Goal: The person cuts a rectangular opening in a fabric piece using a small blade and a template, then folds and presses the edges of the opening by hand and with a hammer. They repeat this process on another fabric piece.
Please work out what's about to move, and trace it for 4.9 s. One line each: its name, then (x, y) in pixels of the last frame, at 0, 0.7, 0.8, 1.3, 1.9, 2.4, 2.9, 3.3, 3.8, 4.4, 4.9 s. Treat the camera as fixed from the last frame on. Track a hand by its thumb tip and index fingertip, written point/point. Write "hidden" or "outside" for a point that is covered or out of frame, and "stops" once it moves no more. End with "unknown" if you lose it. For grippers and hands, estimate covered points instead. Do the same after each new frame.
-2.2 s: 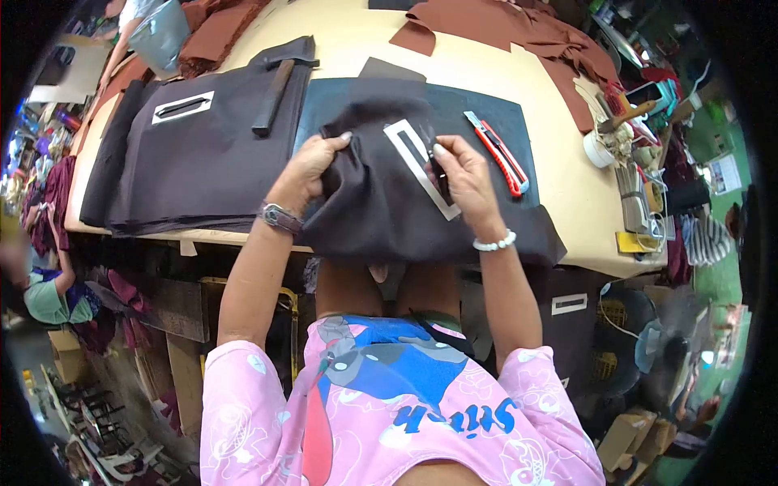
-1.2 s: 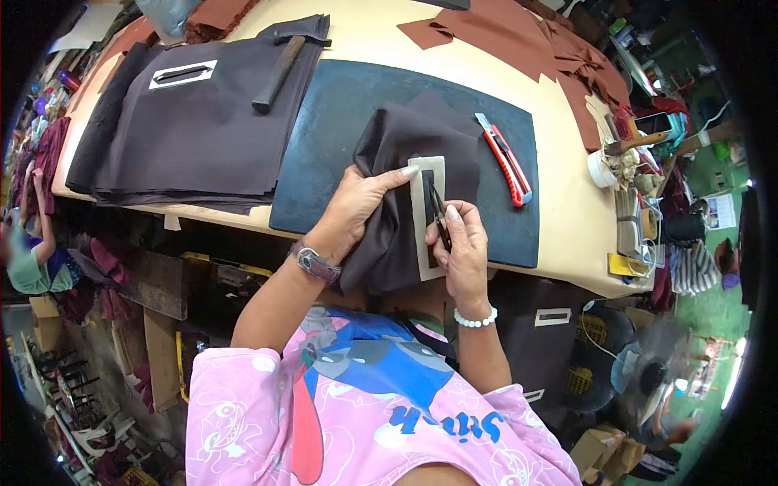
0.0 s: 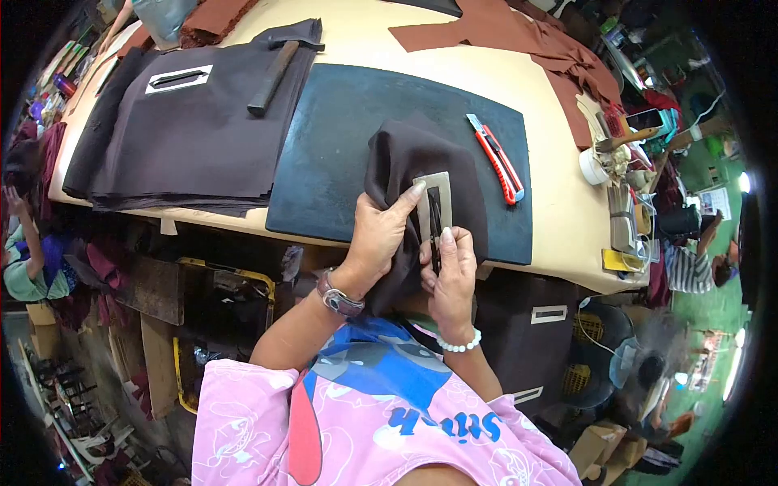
dark brown fabric piece with white rectangular frame: (423, 194) (434, 199) (433, 199) (434, 199) (427, 206) (419, 204) (357, 198) (323, 206) (307, 212) (374, 173) (369, 169)
black thread snips: (436, 228) (451, 230) (450, 230) (451, 230) (462, 229) (447, 234) (433, 238) (495, 199) (492, 232) (438, 232) (427, 233)
left hand: (422, 189)/(420, 180) (434, 197)/(439, 200) (433, 198)/(438, 201) (435, 194)/(440, 190) (441, 214)/(446, 200) (427, 199)/(431, 183) (363, 196)/(380, 111) (263, 157)/(254, 145) (345, 166)/(346, 167) (421, 188)/(426, 182) (408, 188)/(412, 181)
right hand: (447, 230)/(442, 238) (464, 229)/(459, 237) (463, 229)/(458, 237) (463, 231)/(460, 238) (466, 226)/(463, 208) (471, 211)/(476, 195) (434, 245)/(428, 226) (483, 207)/(480, 197) (497, 220)/(483, 206) (453, 225)/(443, 226) (441, 225)/(430, 230)

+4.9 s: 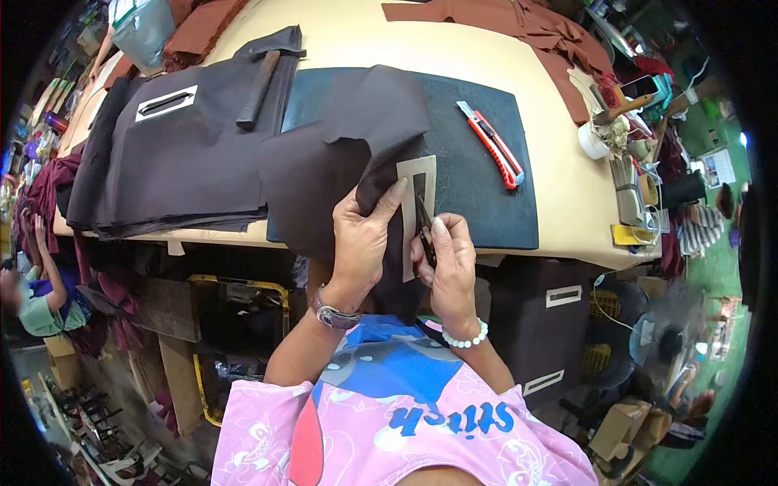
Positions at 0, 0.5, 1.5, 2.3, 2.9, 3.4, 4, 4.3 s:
black thread snips: (425, 228) (423, 216) (422, 217) (428, 228) (431, 227) (435, 233) (482, 194) (490, 205)
left hand: (401, 185)/(403, 177) (400, 192)/(401, 183) (402, 189)/(405, 185) (407, 202)/(411, 199) (410, 201)/(410, 196) (413, 210)/(415, 205) (396, 180)/(397, 169) (393, 181)/(396, 168)
right hand: (439, 219)/(429, 225) (436, 214)/(433, 219) (432, 217)/(427, 219) (432, 220)/(433, 223) (444, 225)/(430, 233) (444, 226)/(436, 234) (480, 197)/(489, 186) (415, 192)/(413, 177)

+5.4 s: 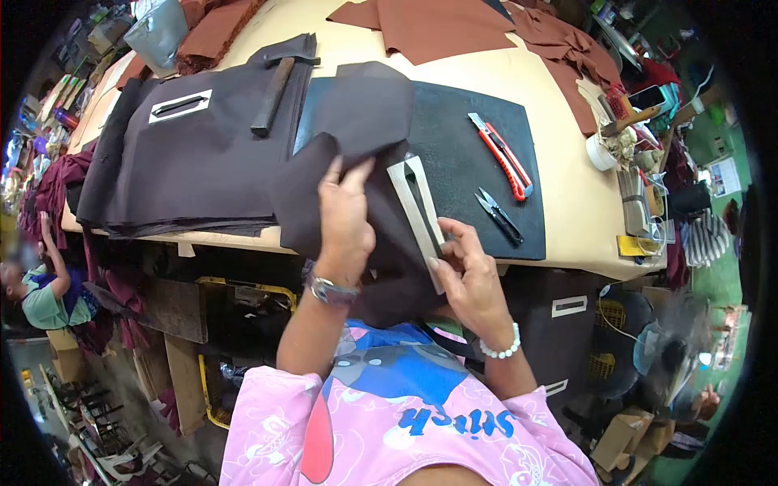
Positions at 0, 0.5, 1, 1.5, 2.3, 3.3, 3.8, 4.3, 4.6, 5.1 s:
dark brown fabric piece with white rectangular frame: (371, 194) (327, 205) (361, 226) (367, 207) (352, 219) (325, 222) (338, 226) (335, 229) (331, 225) (325, 225)
left hand: (369, 152)/(363, 138) (190, 169)/(233, 149) (307, 193)/(297, 162) (171, 173)/(185, 174) (328, 175)/(320, 158) (400, 229)/(406, 213) (388, 219)/(395, 211) (389, 221)/(393, 216) (343, 209)/(338, 201) (347, 208)/(344, 198)
right hand: (435, 260)/(444, 223) (458, 247)/(438, 189) (467, 249)/(439, 197) (473, 232)/(455, 176) (451, 257)/(425, 211) (437, 231)/(420, 185) (448, 248)/(436, 225) (424, 215)/(434, 179) (412, 214)/(434, 171) (368, 203)/(383, 159)

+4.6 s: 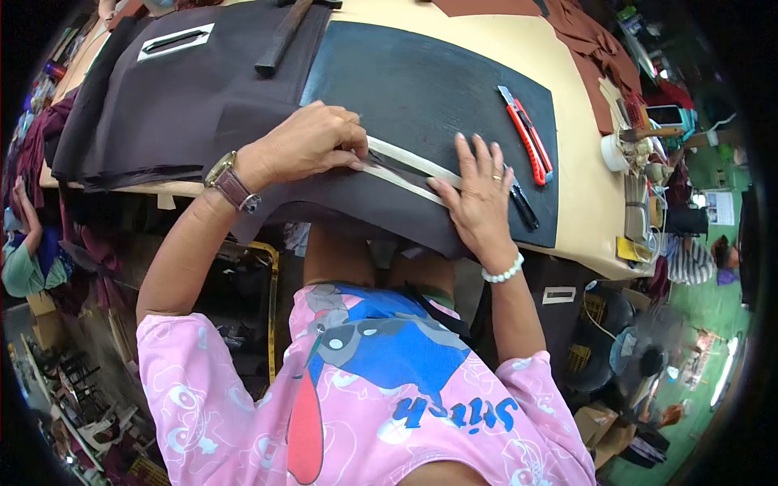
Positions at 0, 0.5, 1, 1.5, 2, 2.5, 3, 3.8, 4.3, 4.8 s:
dark brown fabric piece with white rectangular frame: (340, 182) (333, 182) (333, 184) (327, 190) (322, 189) (324, 174) (427, 81) (446, 122) (442, 123) (429, 127)
left hand: (358, 166)/(353, 156) (362, 165)/(359, 153) (361, 168)/(357, 154) (349, 164)/(344, 150) (345, 171)/(339, 143) (342, 165)/(330, 153) (431, 135)/(443, 122) (434, 191)/(425, 171) (415, 189)/(424, 182) (371, 186)/(371, 176)
right hand: (432, 181)/(461, 138) (385, 162)/(407, 116) (410, 170)/(427, 124) (385, 160)/(401, 112) (363, 172)/(375, 112) (324, 115)/(329, 104) (551, 113)/(561, 110) (466, 196)/(467, 173) (463, 209)/(459, 193) (448, 182)/(456, 150)

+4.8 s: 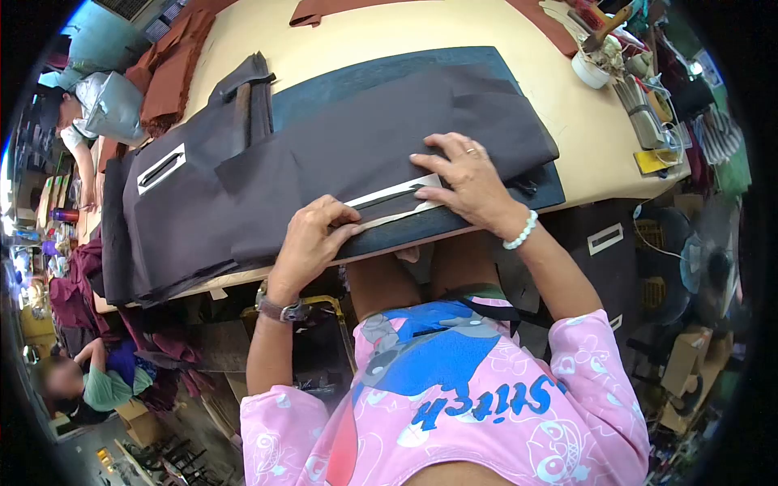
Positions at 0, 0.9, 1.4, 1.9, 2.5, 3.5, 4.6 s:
dark brown fabric piece with white rectangular frame: (383, 152) (364, 165) (359, 168) (354, 176) (203, 198) (160, 166) (178, 211)
left hand: (356, 227)/(354, 218) (330, 240)/(319, 233) (320, 196)/(297, 177) (297, 149)/(295, 145) (114, 180)/(110, 178) (116, 238)/(101, 231) (184, 151)/(163, 149)
right hand: (424, 191)/(418, 158) (332, 227)/(322, 193) (353, 164)/(359, 121) (338, 142)/(330, 126) (279, 26)/(307, 27) (224, 155)/(197, 141) (265, 173)/(254, 136)

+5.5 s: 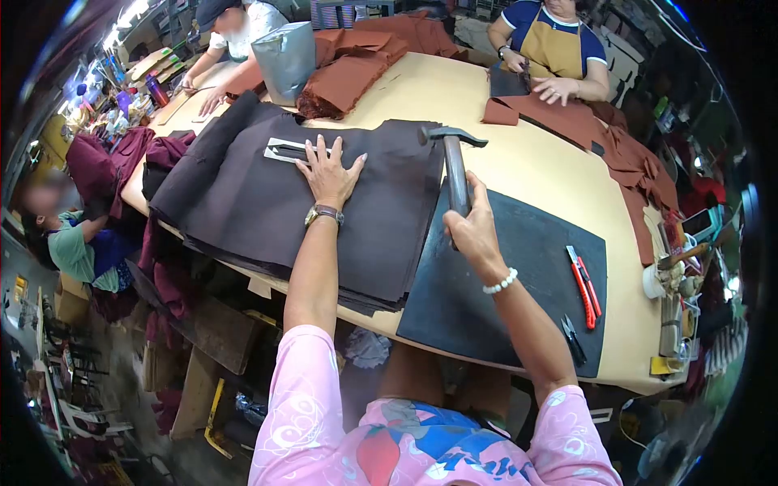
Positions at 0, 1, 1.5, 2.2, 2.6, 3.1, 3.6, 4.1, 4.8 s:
hammer with wooden handle: (457, 180) (400, 165) (401, 171) (391, 196) stops
dark brown fabric piece with white rectangular frame: hidden hidden hidden (584, 441) (584, 441) (584, 441) (584, 441) (575, 444) (659, 435)
left hand: (363, 159)/(338, 138) (364, 160)/(338, 138) (362, 160)/(338, 138) (350, 151)/(337, 139) (343, 156)/(335, 140) (470, 236)/(468, 188) (498, 327)/(501, 291) unknown
right hand: (452, 215)/(470, 178) (385, 177)/(413, 158) (392, 185)/(413, 166) (375, 216)/(405, 185) (487, 379)/(499, 360) (558, 470)/(568, 470) (580, 461)/(582, 471) (592, 461)/(589, 465) (666, 437)/(671, 423)

